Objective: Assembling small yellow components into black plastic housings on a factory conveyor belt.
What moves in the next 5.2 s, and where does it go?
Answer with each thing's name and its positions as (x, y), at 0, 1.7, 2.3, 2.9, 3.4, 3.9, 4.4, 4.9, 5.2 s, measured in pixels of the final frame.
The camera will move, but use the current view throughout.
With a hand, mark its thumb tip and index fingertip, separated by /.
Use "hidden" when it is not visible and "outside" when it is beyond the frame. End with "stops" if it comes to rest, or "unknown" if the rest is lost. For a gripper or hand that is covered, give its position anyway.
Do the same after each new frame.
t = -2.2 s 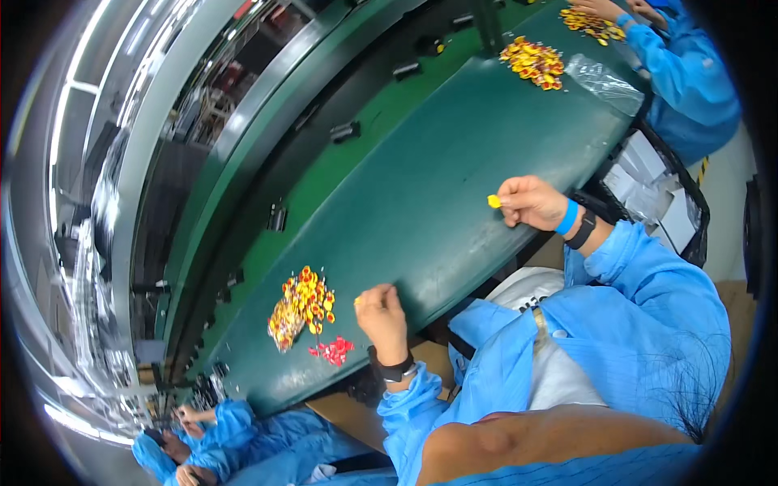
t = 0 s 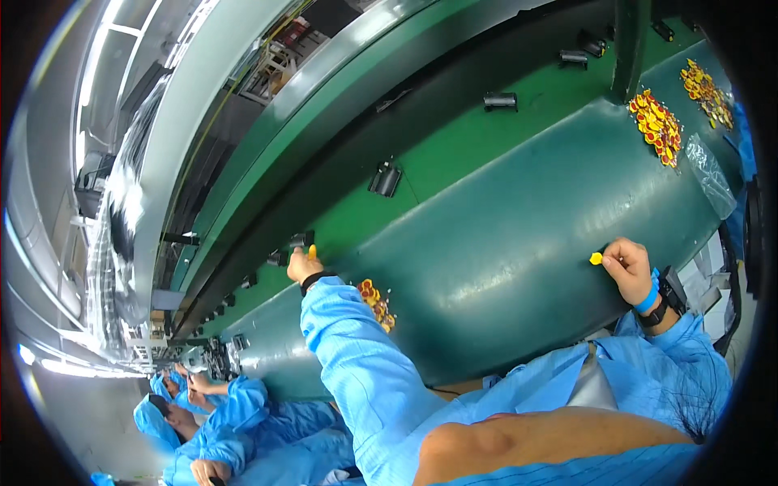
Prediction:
yellow hexagonal component with wire: (596, 258) (606, 387) (596, 388) (599, 388) (600, 404) (631, 398) (631, 394) (620, 389) (619, 398)
black plastic housing: (300, 241) (596, 369) (589, 373) (587, 369) (594, 386) (625, 385) (623, 382) (615, 380) (616, 389)
left hand: (296, 243)/(298, 245) (549, 337)/(546, 324) (548, 338)/(543, 331) (543, 335)/(534, 339) (536, 349)/(531, 340) (551, 349)/(548, 338) (558, 351)/(557, 342) stops
right hand: (607, 259)/(611, 262) (572, 326)/(572, 323) (568, 327)/(568, 324) (559, 326)/(563, 325) (561, 340)/(552, 300) (564, 351)/(557, 333) (565, 345)/(573, 337) (562, 351)/(570, 338) (561, 352)/(580, 337)

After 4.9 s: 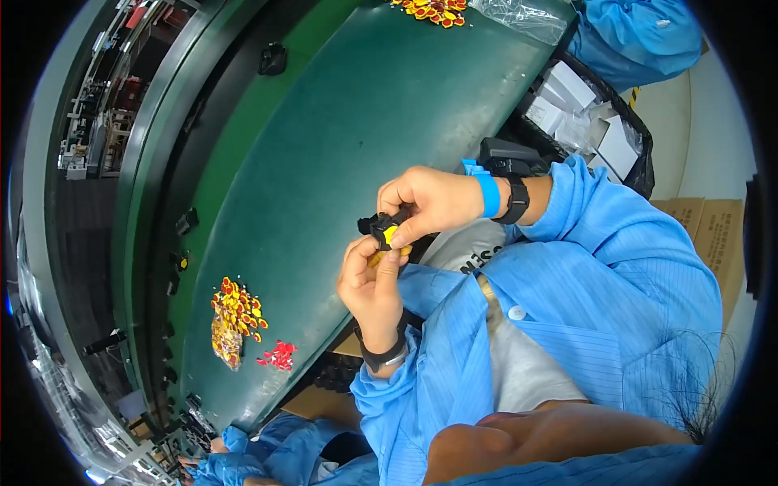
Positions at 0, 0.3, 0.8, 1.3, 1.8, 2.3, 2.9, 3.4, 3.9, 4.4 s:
yellow hexagonal component with wire: (390, 234) (384, 245) (367, 250) (242, 153) (230, 116) (239, 81) stops
black plastic housing: (382, 228) (374, 238) (358, 237) (230, 156) (226, 119) (227, 87) stops
yellow hexagonal component with wire: hidden hidden hidden hidden hidden hidden (375, 93) (370, 186) stops
left hand: (392, 248)/(383, 238) (393, 248)/(385, 238) (384, 248)/(380, 240) (258, 175)/(248, 173) (230, 138)/(214, 127) (314, 191)/(311, 179) (367, 185)/(371, 178) (371, 198)/(369, 190) (363, 201)/(363, 197) (344, 218)/(347, 216)
right hand: (399, 246)/(401, 230) (395, 248)/(409, 223) (384, 247)/(390, 228) (410, 143)/(401, 118) (451, 73)/(450, 65) (434, 17)/(432, 17) (383, 99)/(371, 100) (375, 180)/(380, 183) (377, 183)/(388, 188) (377, 177)/(387, 184)

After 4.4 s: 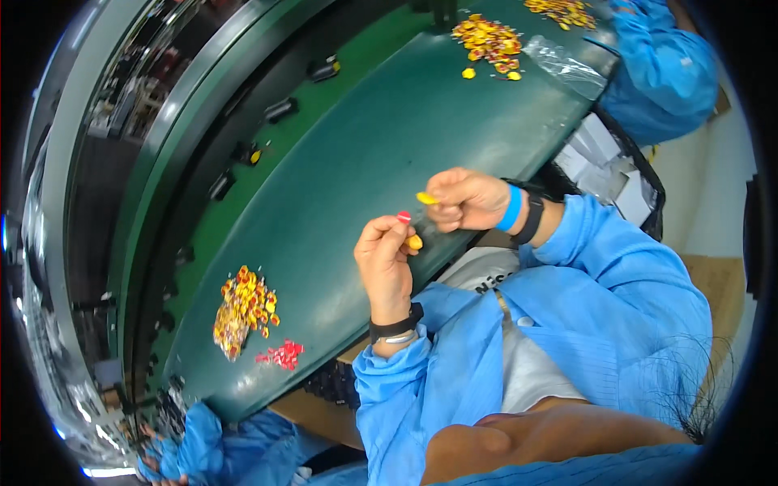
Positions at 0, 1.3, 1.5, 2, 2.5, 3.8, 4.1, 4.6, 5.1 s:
yellow hexagonal component with wire: (427, 198) (461, 158) (460, 158) (460, 163) (463, 170) (459, 170) (468, 161) stops
yellow hexagonal component with wire: hidden hidden hidden hidden hidden hidden (56, 175) (160, 355) (176, 375)
left hand: (394, 224)/(397, 223) (282, 355)/(279, 356) (279, 355)/(278, 359) (358, 248)/(361, 240) (222, 185)/(225, 187) unknown
right hand: (435, 191)/(442, 199) (470, 152)/(477, 161) (470, 153)/(477, 162) (470, 159)/(474, 167) (469, 167)/(473, 173) (468, 167)/(474, 172) (476, 159)/(482, 163) (465, 154)/(473, 162) (471, 154)/(477, 161)

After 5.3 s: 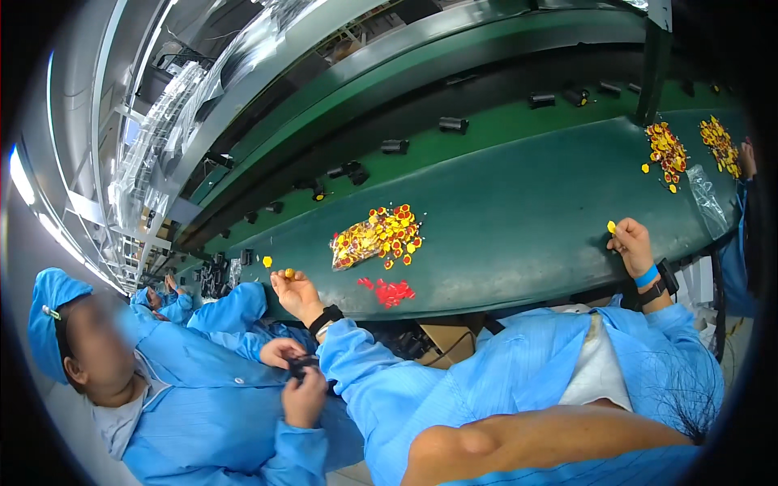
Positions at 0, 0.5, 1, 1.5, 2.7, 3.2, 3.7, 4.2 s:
yellow hexagonal component with wire: (611, 226) (608, 223) (604, 228) (602, 236) (601, 238) (603, 240) (600, 240) (586, 234)
black plastic housing: (394, 146) (394, 146) (394, 146) (394, 146) (394, 146) (394, 146) (489, 109) (580, 193)
yellow hexagonal component with wire: (267, 261) (259, 250) (296, 37) hidden hidden hidden hidden hidden
left hand: (273, 277)/(273, 273) (267, 259)/(267, 255) (292, 64)/(292, 65) (306, 21)/(292, 19) (505, 105)/(506, 113) (452, 135)/(451, 139) (444, 120)/(448, 125) (525, 220)/(525, 219)
right hand: (617, 228)/(618, 235) (615, 224)/(616, 232) (611, 228)/(611, 234) (608, 238)/(607, 242) (607, 241)/(603, 245) (610, 242)/(609, 246) (608, 241)/(606, 246) (594, 236)/(592, 241)

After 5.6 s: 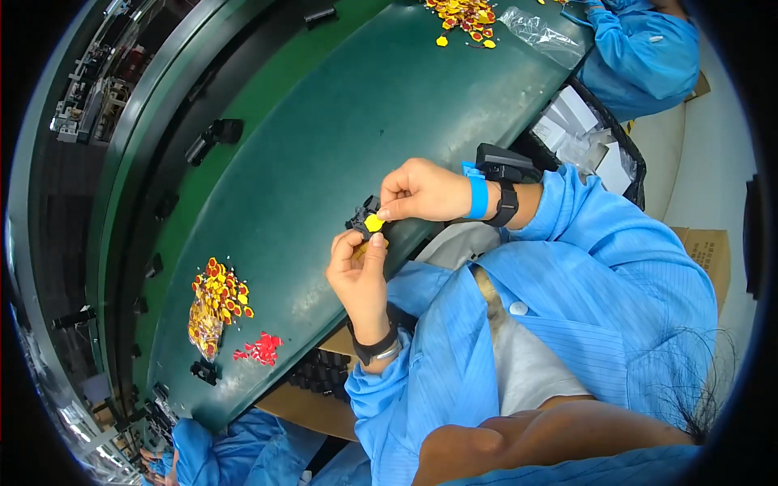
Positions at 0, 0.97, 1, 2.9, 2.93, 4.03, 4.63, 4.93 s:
yellow hexagonal component with wire: (373, 222) (385, 225) (385, 224) outside outside hidden hidden hidden
black plastic housing: (366, 217) (374, 211) (373, 209) (355, 1) (355, 1) hidden hidden hidden
yellow hexagonal component with wire: (441, 41) (441, 41) (441, 41) (402, 23) (396, 26) (373, 199) (369, 209) (383, 210)
left hand: (376, 235)/(368, 234) (388, 235)/(380, 240) (387, 235)/(379, 241) (357, 240)/(356, 233) (356, 239)/(356, 232) (371, 214)/(366, 206) (363, 219)/(361, 216) (362, 220)/(362, 217)
right hand: (383, 217)/(391, 216) (388, 229)/(392, 217) (387, 229)/(392, 217) (412, 25)/(415, 26) (406, 27)/(408, 30) (384, 190)/(392, 198) (381, 199)/(386, 206) (391, 200)/(393, 208)

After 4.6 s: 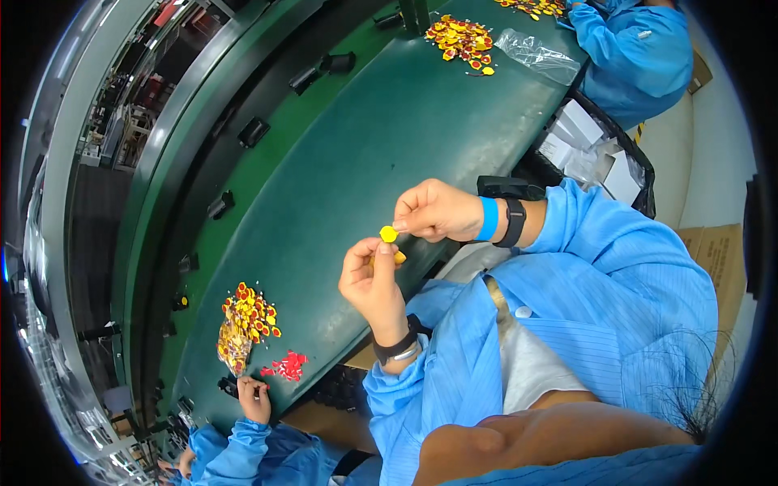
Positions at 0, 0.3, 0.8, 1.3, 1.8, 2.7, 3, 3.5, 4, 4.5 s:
yellow hexagonal component with wire: (388, 233) (395, 236) (418, 186) (413, 182) (417, 181) (418, 180) (419, 180) (437, 153) (446, 152) (445, 158)
red adhesive backing film: hidden (387, 235) (273, 339) hidden hidden hidden hidden hidden hidden hidden
left hand: (382, 242)/(380, 240) (382, 243)/(382, 240) (267, 342)/(269, 343) (292, 361)/(293, 361) (288, 367)/(285, 369) (289, 367)/(285, 362) (284, 368)/(280, 362) (310, 289)/(313, 285) (358, 245)/(367, 242) (300, 120)/(308, 119)
right hand: (398, 224)/(403, 230) (407, 224)/(409, 231) (433, 180)/(436, 186) (429, 173)/(434, 179) (431, 173)/(435, 179) unknown

